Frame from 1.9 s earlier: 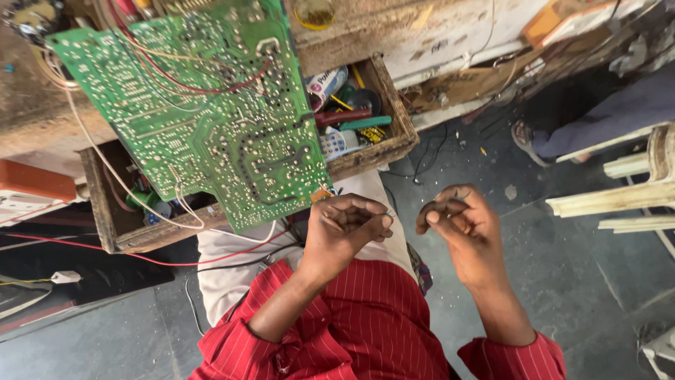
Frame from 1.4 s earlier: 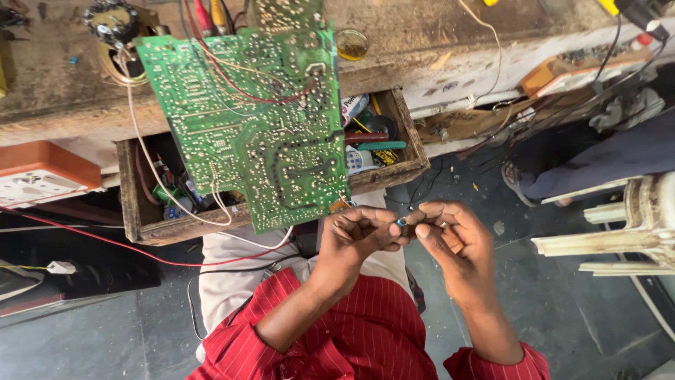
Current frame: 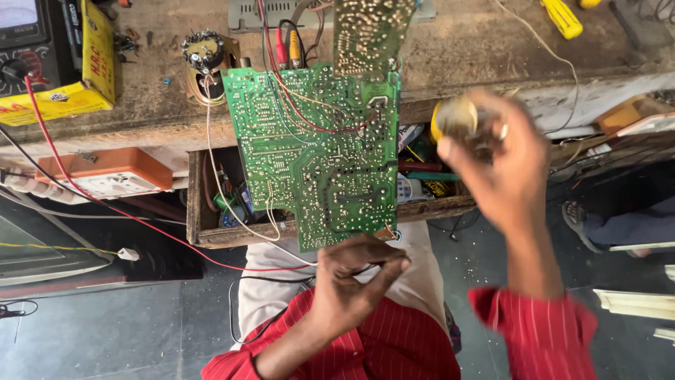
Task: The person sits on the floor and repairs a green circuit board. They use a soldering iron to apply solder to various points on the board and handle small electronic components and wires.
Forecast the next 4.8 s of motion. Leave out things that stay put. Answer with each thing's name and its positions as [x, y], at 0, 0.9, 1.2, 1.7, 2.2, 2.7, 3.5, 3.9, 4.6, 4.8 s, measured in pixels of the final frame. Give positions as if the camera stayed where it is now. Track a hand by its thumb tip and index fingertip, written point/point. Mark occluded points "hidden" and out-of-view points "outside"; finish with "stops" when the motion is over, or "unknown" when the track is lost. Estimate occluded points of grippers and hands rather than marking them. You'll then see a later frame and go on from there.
large green circuit board: [320, 151] [320, 151] [320, 151] [320, 151] [320, 151] [320, 151] [305, 152] stops
small round yellow flux tin: [455, 120] [412, 239] [409, 238] [403, 243] [496, 69] [478, 64] stops
small blue capacitor: hidden [404, 244] [401, 247] [404, 257] [390, 247] [377, 238] [387, 188] stops
left hand: [406, 261]/[403, 256] [401, 251]/[401, 248] [400, 255]/[402, 255] [398, 259]/[399, 265] [391, 266]/[389, 273] [376, 242]/[380, 251] [332, 258]/[338, 244] [332, 265]/[340, 253] stops
right hand: [446, 145]/[472, 98] [410, 263]/[444, 207] [408, 264]/[441, 208] [406, 270]/[431, 212] [487, 85]/[525, 46] [391, 249]/[384, 237] [389, 190]/[393, 180] [388, 191]/[392, 181] stops

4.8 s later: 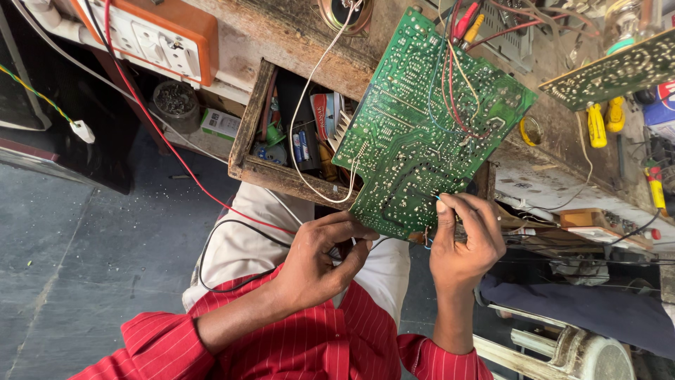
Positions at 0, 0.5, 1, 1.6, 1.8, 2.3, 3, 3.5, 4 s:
large green circuit board: [429, 130] [432, 131] [431, 139] [396, 149] [404, 131] [343, 145] [373, 166] [386, 159] [387, 165]
small blue capacitor: [439, 196] [438, 198] [472, 203] [422, 216] hidden hidden hidden [480, 209] [468, 227]
left hand: [364, 245]/[375, 236] [369, 242]/[381, 231] [358, 115]/[348, 95] [414, 166]/[391, 64] [441, 228]/[430, 98] [402, 232]/[389, 96] [447, 252]/[441, 247] [426, 235]/[446, 226] [428, 270]/[417, 247]
right hand: [441, 200]/[446, 194] [442, 201]/[445, 195] [474, 206]/[477, 198] [425, 220]/[419, 215] [392, 185]/[391, 177] [333, 135]/[325, 124] [393, 142]/[390, 122] [481, 215]/[481, 211] [468, 236]/[475, 231]

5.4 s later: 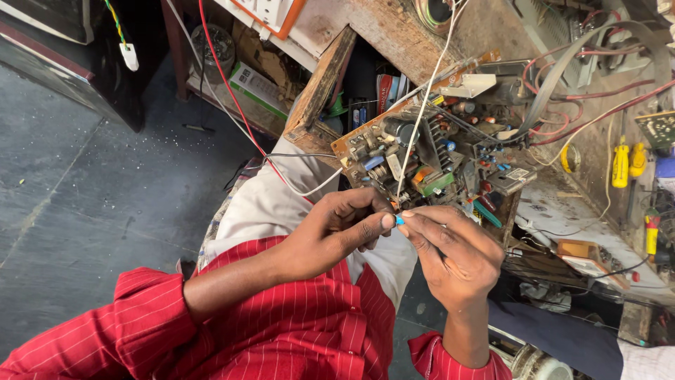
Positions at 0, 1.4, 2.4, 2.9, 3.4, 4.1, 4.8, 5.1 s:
large green circuit board: [432, 150] [434, 152] [432, 155] [439, 163] [435, 161] [436, 152] [433, 153] [440, 151]
left hand: [388, 223]/[389, 231] [370, 225]/[375, 230] [370, 218]/[379, 234] [373, 229]/[380, 245] [367, 223]/[376, 240] stops
right hand: [402, 225]/[408, 210] [421, 155]/[419, 158] [415, 152]/[424, 163] [419, 159]/[426, 156] [417, 152]/[415, 141] [436, 153]/[428, 142] [431, 150]/[431, 149] [435, 152]/[437, 154]

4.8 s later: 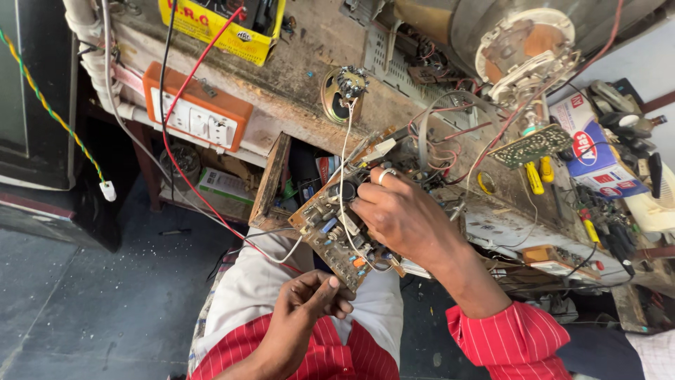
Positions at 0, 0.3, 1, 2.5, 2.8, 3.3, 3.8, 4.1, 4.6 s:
left hand: [333, 279]/[345, 295] [334, 279]/[345, 296] [321, 271]/[334, 287] [325, 268]/[339, 284] [323, 266]/[331, 283] [322, 267]/[333, 284] [322, 267]/[333, 283] [322, 265]/[334, 282] [317, 264]/[331, 281]
right hand: [363, 211]/[362, 211] [367, 212]/[367, 213] [364, 202]/[381, 210] [369, 205]/[379, 208] [366, 201]/[386, 212] [368, 202]/[381, 209] [365, 201]/[378, 209] stops

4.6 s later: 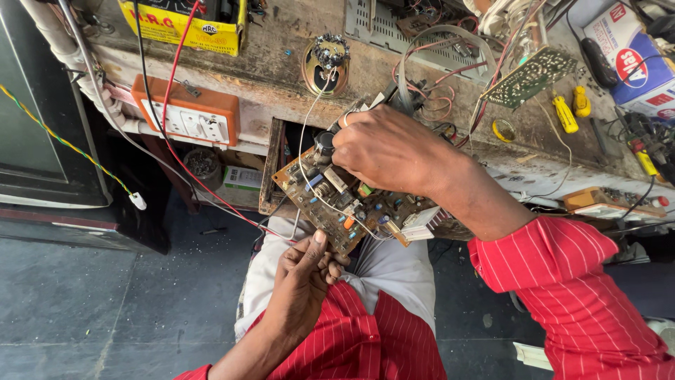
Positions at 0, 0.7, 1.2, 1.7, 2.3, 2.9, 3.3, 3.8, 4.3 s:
small blue capacitor: hidden hidden hidden hidden [368, 229] [360, 236] [360, 236] [358, 241] [351, 237]
left hand: [315, 235]/[332, 250] [320, 237]/[331, 253] [322, 237]/[334, 255] [321, 239]/[334, 255] [336, 234]/[347, 244] [348, 239]/[354, 245] [348, 239]/[354, 243] [340, 239]/[349, 246] [341, 243]/[346, 244]
right hand: [347, 164]/[362, 165] [339, 175]/[338, 171] [340, 183]/[337, 177] [342, 182]/[342, 178] [373, 237]/[370, 223] [370, 242]/[366, 230] [369, 243]/[366, 228] [364, 247]/[364, 230] [358, 243]/[357, 228]

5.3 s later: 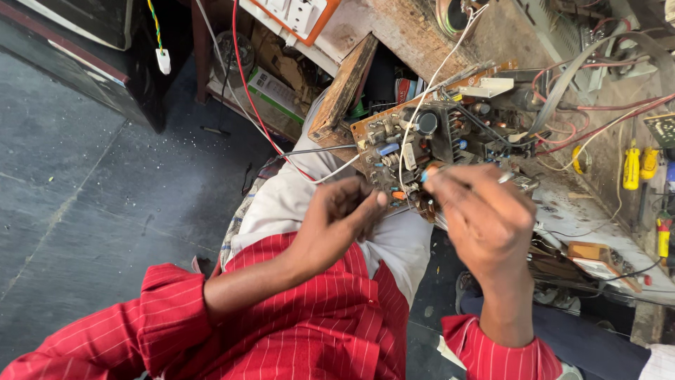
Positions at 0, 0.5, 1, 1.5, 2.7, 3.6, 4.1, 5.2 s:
left hand: [384, 199]/[378, 213] [374, 209]/[382, 226] [376, 209]/[385, 225] [378, 209]/[385, 226] [377, 206]/[384, 227] [374, 208]/[375, 219] [418, 247]/[447, 165] [424, 214]/[430, 161]
right hand: [434, 184]/[432, 174] [430, 151]/[430, 145] [428, 142]/[424, 137] [434, 146]/[423, 130] [438, 140]/[432, 135] [546, 189]/[554, 169] [511, 214]/[529, 191] [515, 213]/[515, 192]

